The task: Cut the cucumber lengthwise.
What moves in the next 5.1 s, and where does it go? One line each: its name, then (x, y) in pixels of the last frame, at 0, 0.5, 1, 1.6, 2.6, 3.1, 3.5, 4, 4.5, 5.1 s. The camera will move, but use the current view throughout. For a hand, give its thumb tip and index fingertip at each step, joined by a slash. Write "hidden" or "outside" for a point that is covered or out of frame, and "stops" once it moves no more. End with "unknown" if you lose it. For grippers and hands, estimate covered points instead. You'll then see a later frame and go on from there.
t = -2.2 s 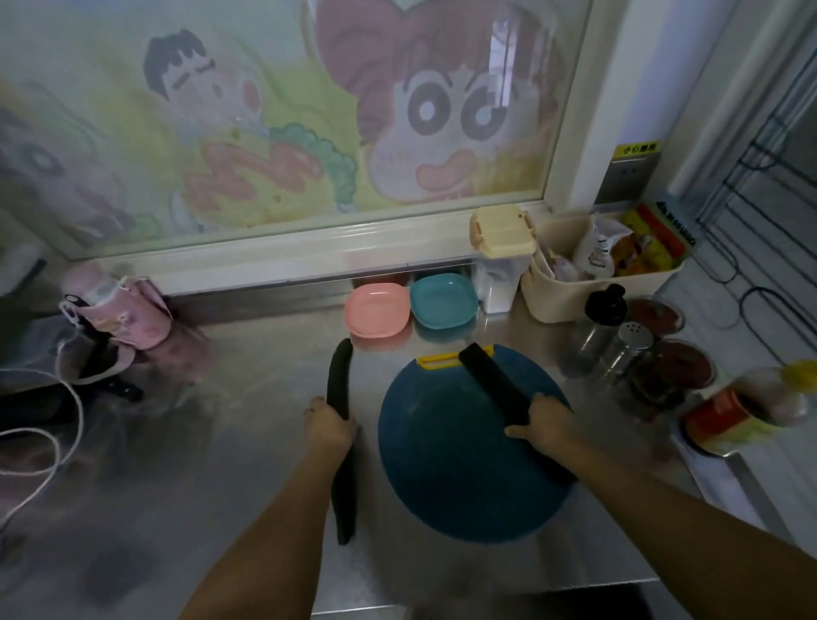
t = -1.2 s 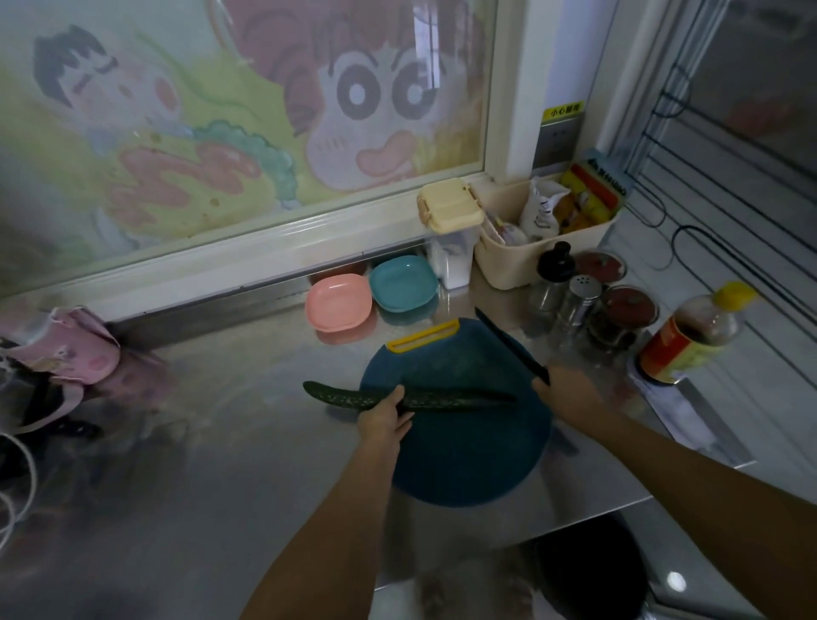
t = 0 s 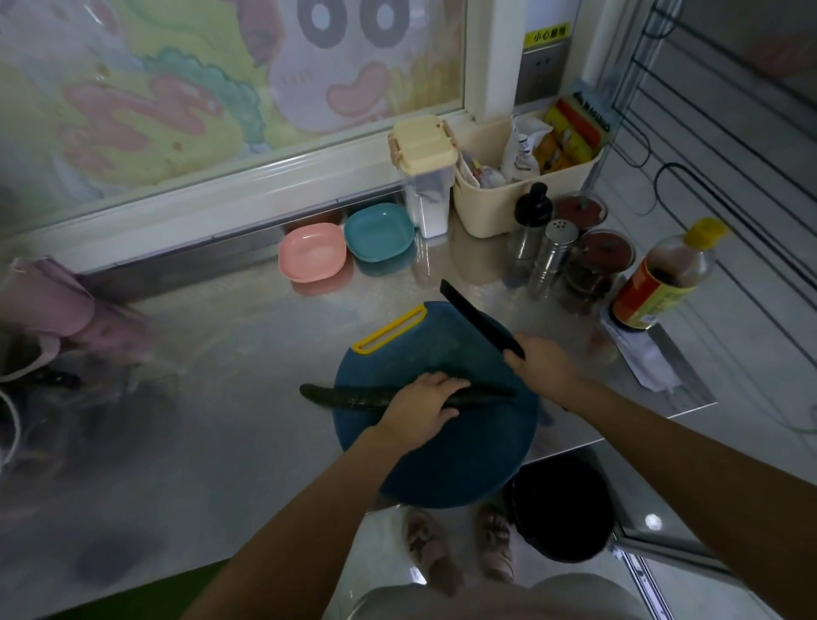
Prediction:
long green cucumber: (406, 398) (392, 391) (392, 392) (391, 388) (403, 366) (408, 362) stops
black kitchen knife: (500, 337) (502, 347) (492, 357) (479, 356) (528, 334) (506, 373) (502, 382) (501, 384) (500, 369) (494, 374)
small cucumber end piece: hidden hidden hidden (489, 347) (540, 327) stops
left hand: (456, 408)/(467, 377) (452, 372)/(467, 337) (458, 368)/(461, 344) (458, 365)/(463, 345) (454, 379)/(455, 353) (437, 367)/(410, 347) stops
right hand: (506, 351)/(515, 360) (507, 360)/(516, 383) (497, 371)/(508, 388) (489, 381)/(500, 395) (540, 351)/(554, 370) (525, 376)/(547, 381) (522, 389)/(533, 383) (521, 391)/(528, 381) (521, 368)/(530, 375) (518, 374)/(522, 369)

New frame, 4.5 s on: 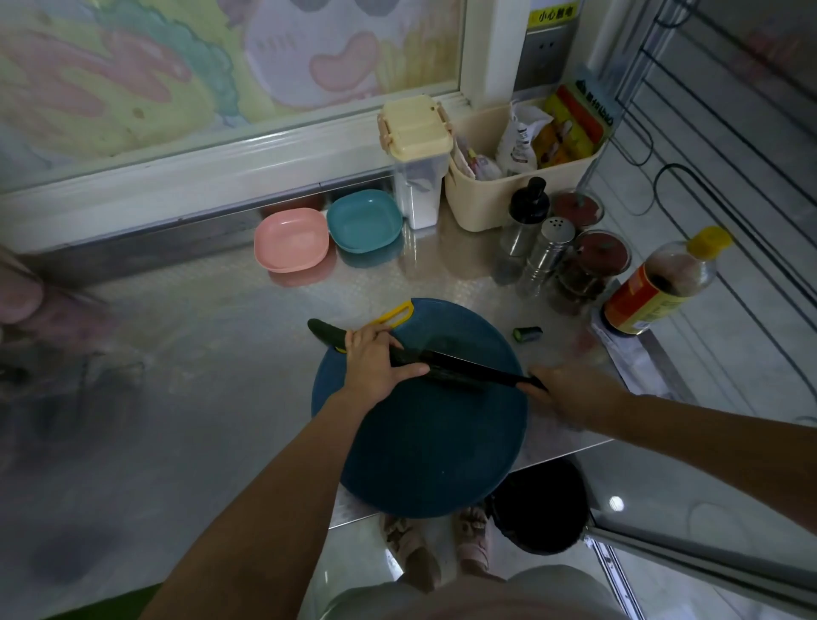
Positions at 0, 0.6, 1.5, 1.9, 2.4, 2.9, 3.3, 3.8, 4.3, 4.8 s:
long green cucumber: (394, 357) (393, 359) (393, 362) (395, 362) (397, 363) (394, 359) (403, 365) (415, 385) stops
black kitchen knife: (492, 375) (484, 378) (471, 383) (471, 385) (523, 405) (488, 380) (455, 364) (442, 375) stops
left hand: (425, 362)/(397, 345) (424, 366)/(400, 348) (425, 369)/(400, 348) (422, 372)/(400, 349) (391, 345)/(367, 325) (331, 322)/(307, 320) (341, 328)/(325, 320) (357, 359)/(342, 370) stops
right hand: (514, 375)/(522, 382) (510, 380)/(513, 374) (492, 388)/(506, 384) (494, 390)/(508, 386) (551, 417)/(571, 420) (512, 395)/(530, 413) (482, 375)/(498, 385) (470, 374)/(491, 392) stops

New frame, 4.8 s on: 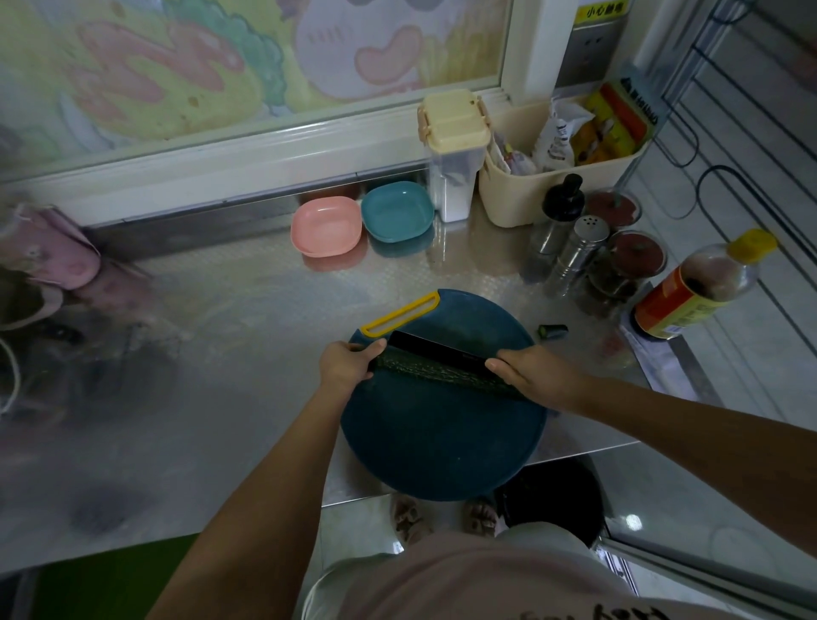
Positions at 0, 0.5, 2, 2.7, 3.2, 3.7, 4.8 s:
black kitchen knife: (462, 360) (483, 353) (465, 362) (467, 362) (461, 388) (457, 389) (460, 376)
left hand: (382, 339)/(369, 352) (382, 339)/(369, 352) (379, 347)/(369, 366) (379, 348)/(369, 370) (376, 356)/(354, 357) (376, 359)/(354, 357) (373, 362)/(354, 361)
right hand: (489, 363)/(508, 378) (513, 351)/(527, 377) (491, 360)/(513, 374) (493, 357)/(514, 375) (489, 400)/(500, 388) (480, 392)/(503, 395) (480, 373)/(509, 385)

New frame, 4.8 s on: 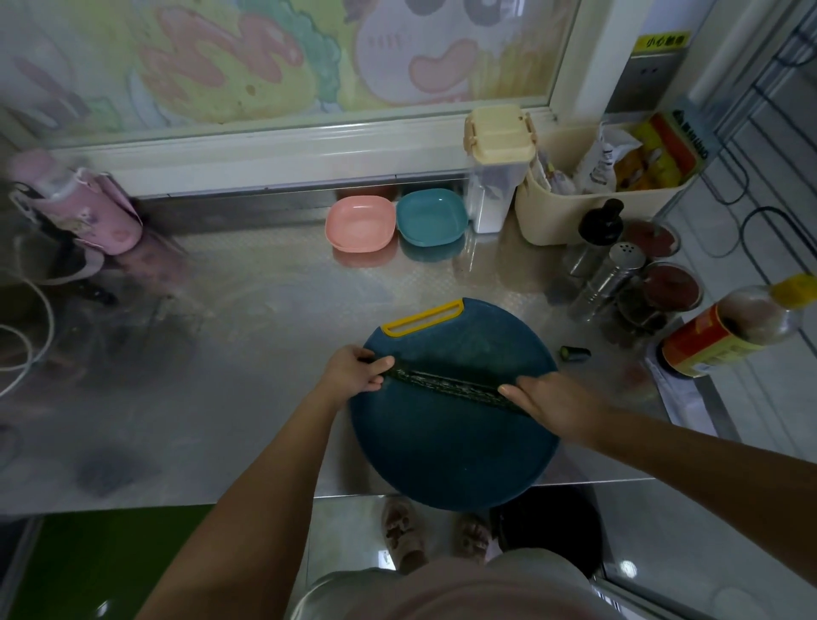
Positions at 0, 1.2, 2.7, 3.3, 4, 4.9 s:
black kitchen knife: (477, 386) (475, 381) (459, 379) (487, 386) (491, 384) (480, 388)
left hand: (391, 361)/(372, 358) (392, 361)/(369, 357) (370, 349)/(368, 358) (449, 338)/(432, 365) (443, 341)/(435, 353) (439, 354)/(436, 369)
right hand: (498, 386)/(526, 402) (495, 384)/(522, 397) (477, 382)/(502, 383) (509, 380)/(529, 396) (525, 371)/(545, 402) (512, 401)/(507, 386)

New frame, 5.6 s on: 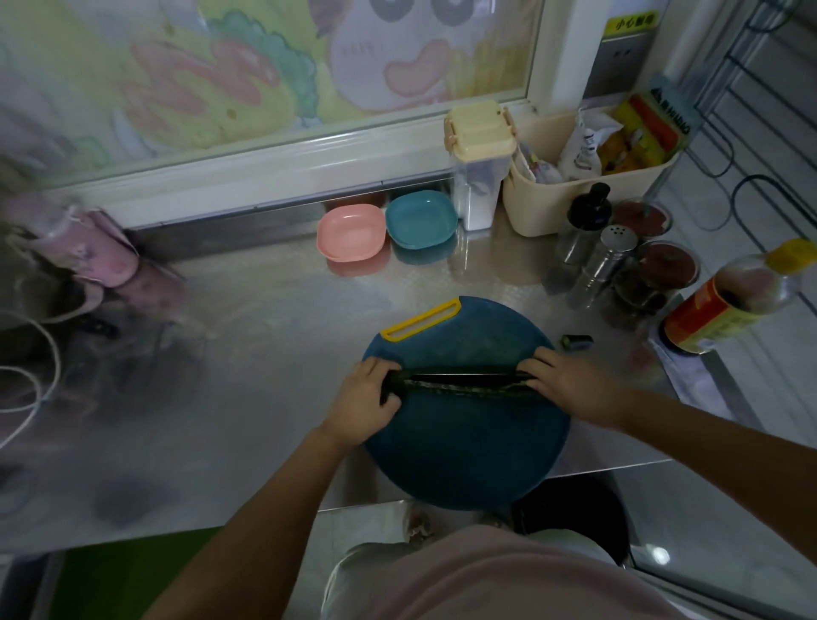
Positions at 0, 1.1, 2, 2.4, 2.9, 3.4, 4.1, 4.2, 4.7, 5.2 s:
black kitchen knife: (485, 378) (439, 372) (410, 372) (415, 368) (414, 372) (397, 370) (408, 372) (407, 372) (399, 368) (391, 367)
left hand: (398, 394)/(396, 373) (387, 391)/(360, 384) (412, 380)/(410, 401) (411, 381)/(409, 401) (413, 379)/(409, 399) (414, 377)/(409, 398) (412, 378)/(409, 396) (412, 376)/(411, 395) (413, 374)/(412, 391) (412, 375)/(417, 390)
right hand: (527, 378)/(524, 378) (467, 376)/(467, 362) (443, 377)/(450, 373) (445, 373)/(455, 370) (447, 378)/(452, 372) (432, 384)/(435, 373) (447, 393)/(446, 383) (464, 404)/(448, 383) (444, 374)/(423, 363) (462, 418)/(435, 389)

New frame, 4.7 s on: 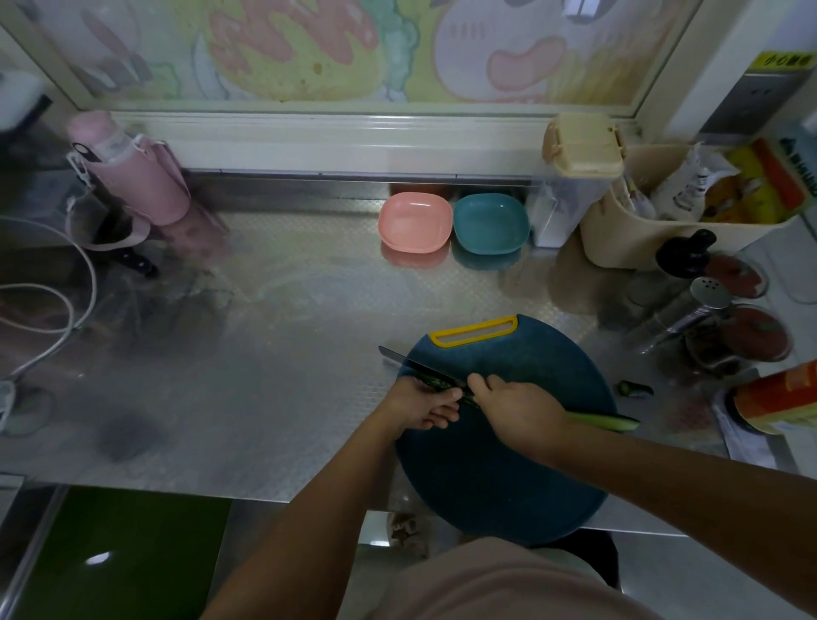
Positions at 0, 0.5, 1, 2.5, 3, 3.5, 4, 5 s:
long green cucumber: (518, 407) (518, 408) (524, 414) (529, 421) (533, 420) (533, 414) stops
black kitchen knife: (449, 380) (438, 375) (477, 393) (485, 408) (497, 404) (490, 402) (500, 397) (559, 427)
left hand: (462, 388)/(456, 406) (461, 390)/(462, 406) (461, 396)/(465, 409) (456, 402)/(464, 410) (459, 402)/(468, 413) (456, 388)/(478, 409) stops
right hand: (497, 397)/(476, 380) (504, 445)/(482, 410) (529, 415)/(505, 391) (547, 479)/(533, 448) (538, 431)/(522, 410) (548, 486)/(534, 439) (543, 421)/(527, 400) (603, 453)/(583, 425)

